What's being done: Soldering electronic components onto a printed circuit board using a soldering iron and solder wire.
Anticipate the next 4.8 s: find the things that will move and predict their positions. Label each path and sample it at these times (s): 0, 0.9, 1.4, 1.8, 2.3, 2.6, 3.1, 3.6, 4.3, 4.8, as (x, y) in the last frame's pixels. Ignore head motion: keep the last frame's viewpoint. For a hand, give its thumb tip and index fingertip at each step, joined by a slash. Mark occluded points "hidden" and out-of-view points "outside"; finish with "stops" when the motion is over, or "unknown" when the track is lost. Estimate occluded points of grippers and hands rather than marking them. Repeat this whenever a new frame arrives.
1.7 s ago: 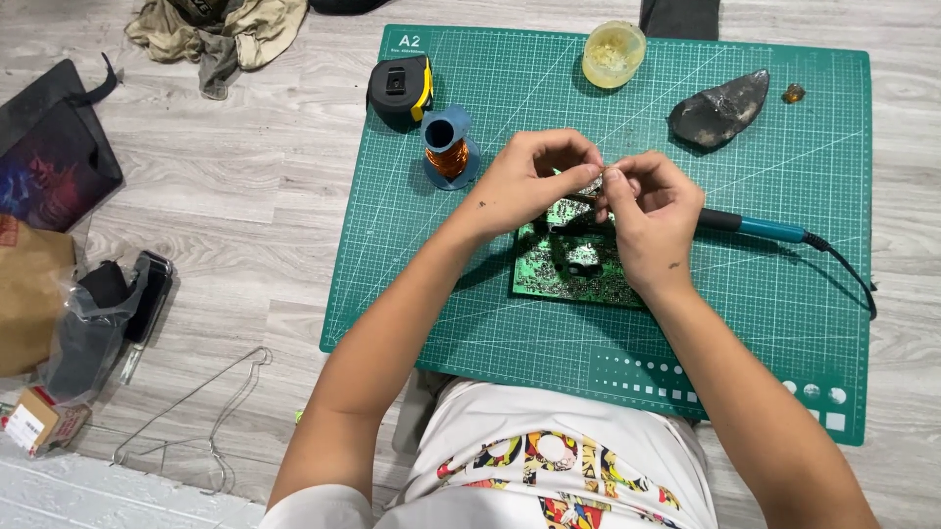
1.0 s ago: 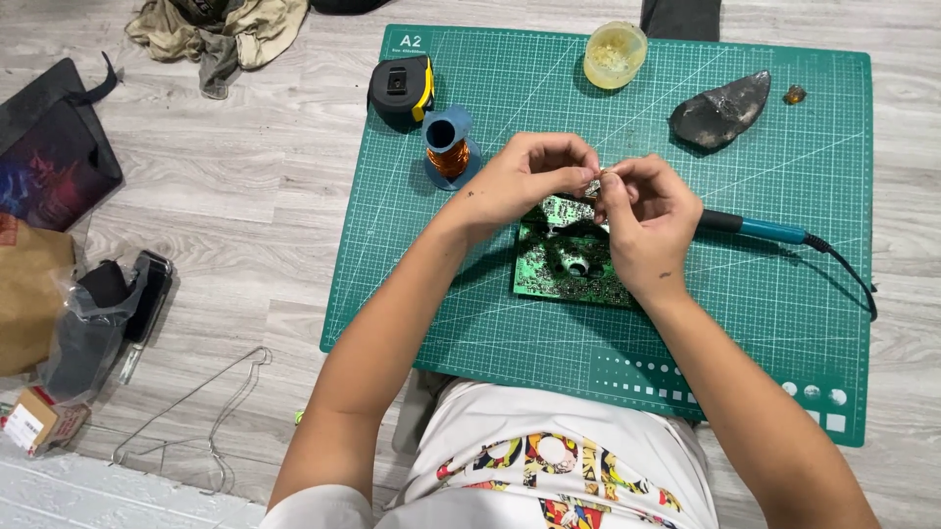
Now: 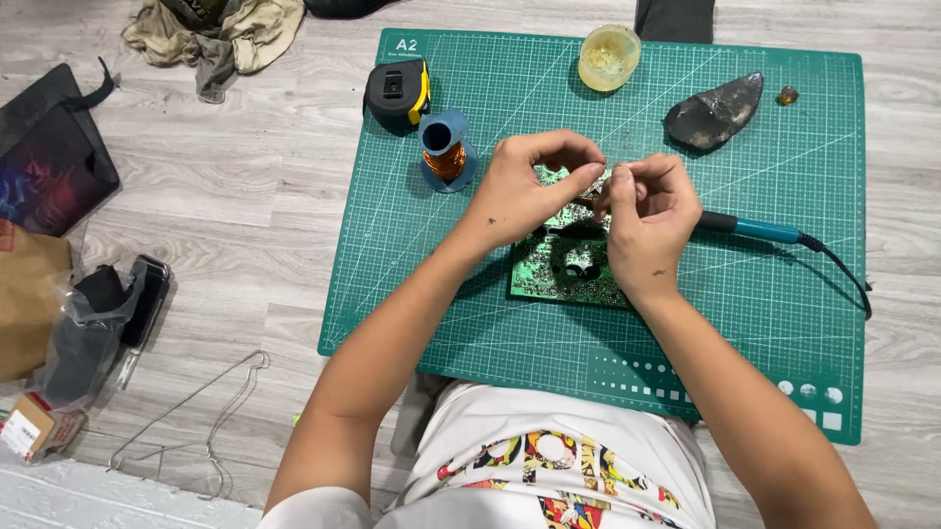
short thin white wire: (609, 168) (607, 165) (602, 175) (600, 185) (601, 191) (600, 189) (599, 188) (594, 178) (591, 169) (588, 166)
left hand: (591, 172)/(601, 163) (596, 175)/(604, 165) (590, 179)/(597, 176) (590, 187)/(599, 188) (591, 192)/(596, 190) (590, 187)/(598, 190) (588, 192)/(593, 196) (587, 180)/(589, 190) (579, 168)/(586, 173) (575, 172)/(584, 180)
right hand: (623, 166)/(620, 172) (612, 167)/(614, 173) (608, 180)/(605, 180) (608, 191)/(603, 192) (608, 192)/(604, 193) (607, 193)/(606, 192) (606, 193)/(603, 196) (604, 184)/(599, 188) (602, 175)/(595, 171) (585, 178)/(595, 165)

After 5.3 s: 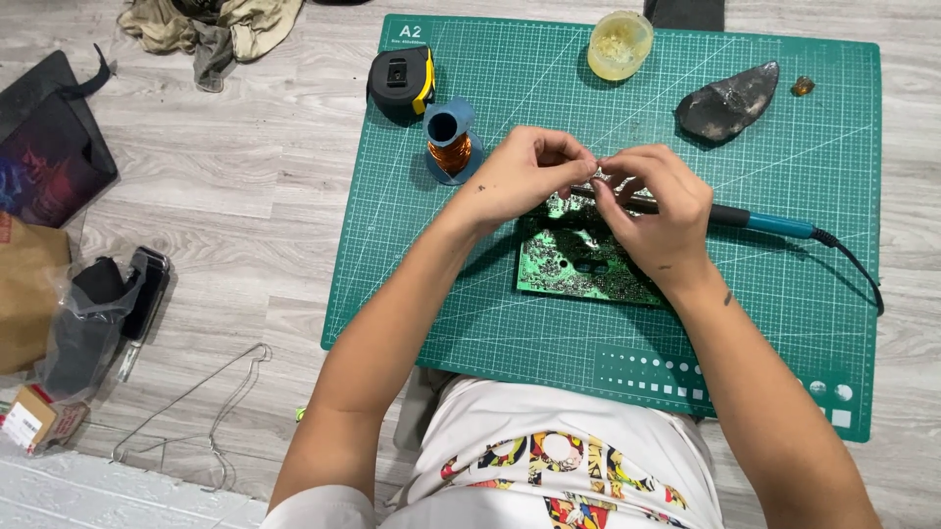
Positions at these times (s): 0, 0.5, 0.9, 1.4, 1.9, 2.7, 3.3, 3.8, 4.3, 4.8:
short thin white wire: (598, 163) (601, 162) (602, 161) (601, 176) (605, 175) (626, 167) (620, 164) stops
left hand: (591, 169)/(596, 176) (594, 168)/(600, 168) (585, 167)/(594, 167) (582, 176)/(592, 177) (595, 174)/(603, 170) (581, 156)/(597, 147) (608, 165)/(617, 157) stops
right hand: (596, 170)/(605, 164) (599, 168)/(605, 161) (604, 168)/(608, 160) (611, 188)/(609, 180) (610, 179)/(606, 181) (634, 167)/(630, 165) stops

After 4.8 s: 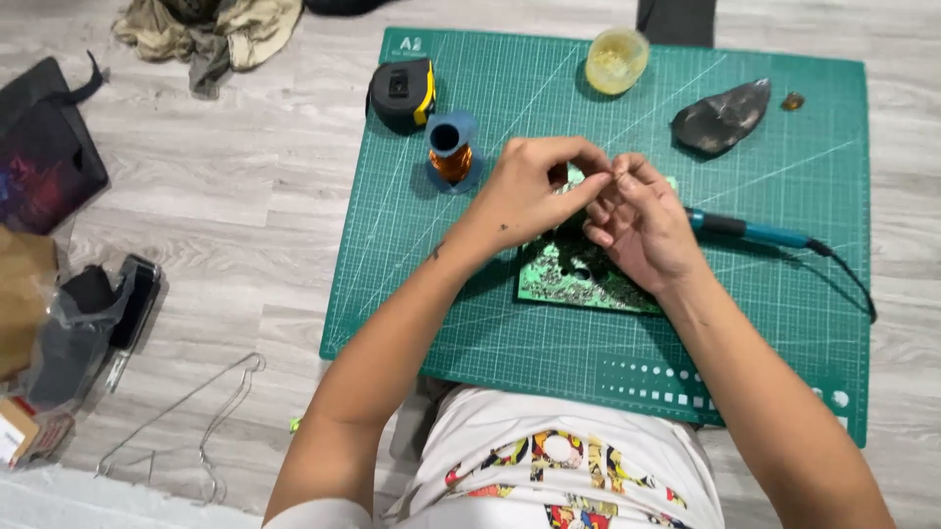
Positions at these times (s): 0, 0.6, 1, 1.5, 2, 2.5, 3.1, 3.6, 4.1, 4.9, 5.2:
left hand: (600, 177)/(609, 170) (597, 174)/(610, 169) (592, 175)/(603, 174) (587, 184)/(599, 186) (587, 187)/(596, 190) (583, 191)/(594, 195) (588, 183)/(592, 180) (589, 174)/(596, 174) (594, 166)/(598, 169) (594, 170)/(594, 179) (595, 171)/(594, 180)
right hand: (624, 176)/(620, 171) (619, 174)/(617, 166) (613, 177)/(610, 172) (615, 187)/(611, 183) (611, 190)/(607, 188) (610, 192)/(609, 198) (618, 184)/(612, 186) (621, 180)/(616, 181) (614, 175)/(610, 179) stops

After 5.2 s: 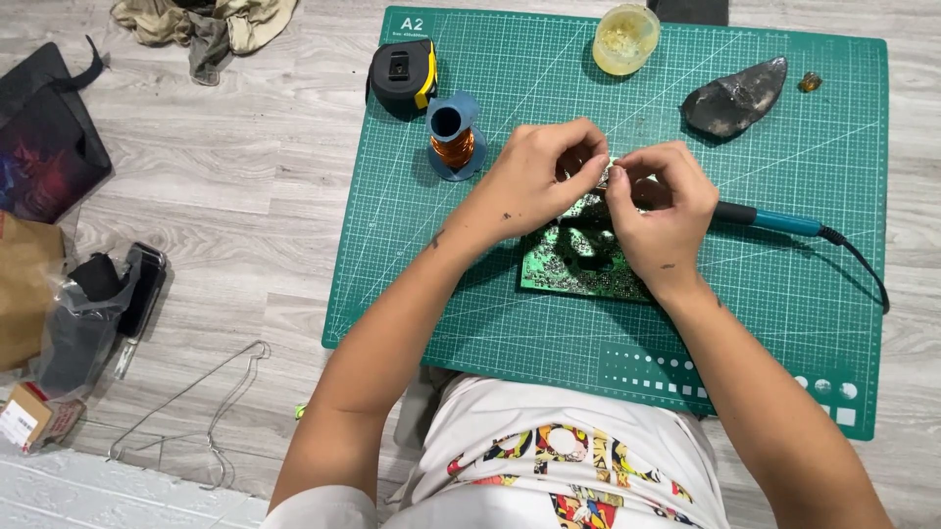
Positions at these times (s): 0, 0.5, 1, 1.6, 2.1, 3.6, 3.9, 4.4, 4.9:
left hand: (600, 158)/(600, 168) (600, 167)/(596, 178) (590, 176)/(593, 184) (592, 173)/(595, 181) (592, 162)/(588, 173) (589, 168)/(599, 163) stops
right hand: (619, 161)/(622, 165) (617, 170)/(616, 173) (609, 183)/(606, 184) (607, 178)/(604, 183) (623, 169)/(625, 167) (618, 166)/(620, 167) stops

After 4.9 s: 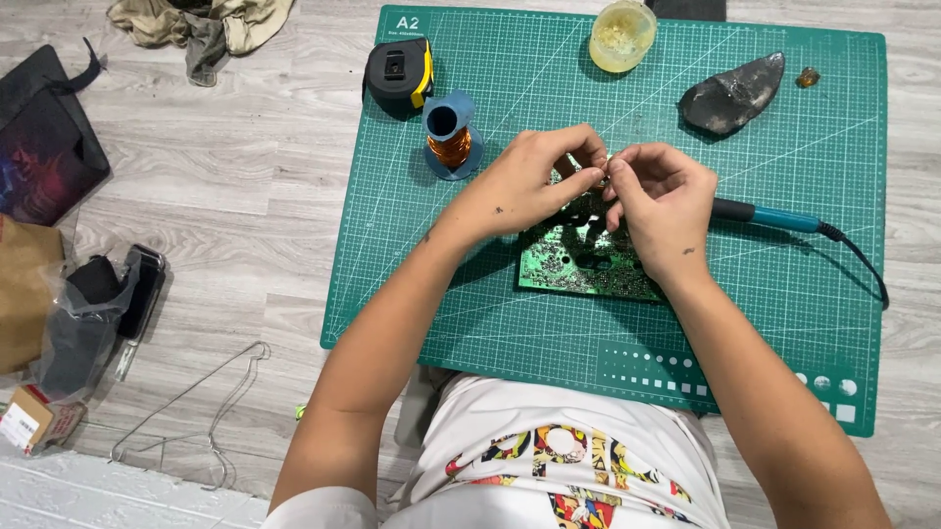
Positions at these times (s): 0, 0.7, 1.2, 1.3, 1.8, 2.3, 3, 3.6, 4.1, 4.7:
short thin white wire: (606, 169) (603, 159) (603, 163) (603, 163) (605, 168) (605, 163) (597, 169) (590, 186) (592, 184) (591, 177)
left hand: (594, 172)/(599, 171) (588, 158)/(592, 165) (591, 163)/(591, 170) (591, 164)/(592, 172) (593, 171)/(595, 178) (591, 167)/(594, 175) (584, 171)/(588, 182) (571, 183)/(575, 197) (572, 184)/(579, 193) (576, 183)/(584, 178)
right hand: (616, 165)/(615, 162) (622, 159)/(616, 157) (612, 166)/(614, 163) (609, 167)/(612, 166) (615, 163)/(616, 169) (615, 167)/(614, 168) (608, 173)/(603, 166) (593, 185)/(595, 186) (595, 189)/(597, 188) (601, 186)/(599, 186)

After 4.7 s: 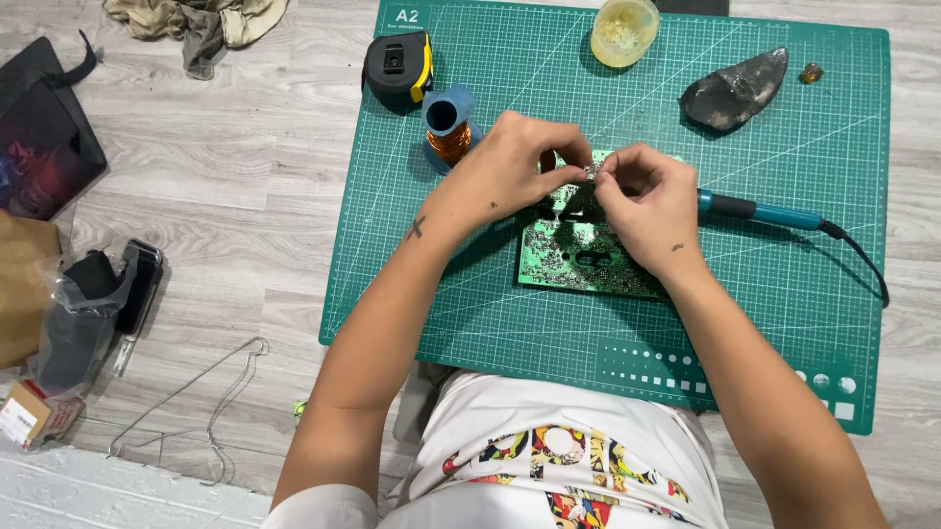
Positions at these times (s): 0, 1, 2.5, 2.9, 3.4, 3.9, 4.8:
short thin white wire: (593, 170) (603, 161) (602, 156) (602, 158) (614, 162) (593, 165) (596, 166)
left hand: (577, 177)/(585, 172) (585, 164)/(591, 158) (588, 157)/(592, 159) (585, 163)/(592, 163) (581, 166)/(583, 166) stops
right hand: (603, 180)/(601, 180) (610, 161)/(607, 162) (611, 165)/(605, 164) (611, 169)/(608, 164) (615, 168)/(617, 143) (596, 163)/(603, 156) (604, 163)/(603, 158)

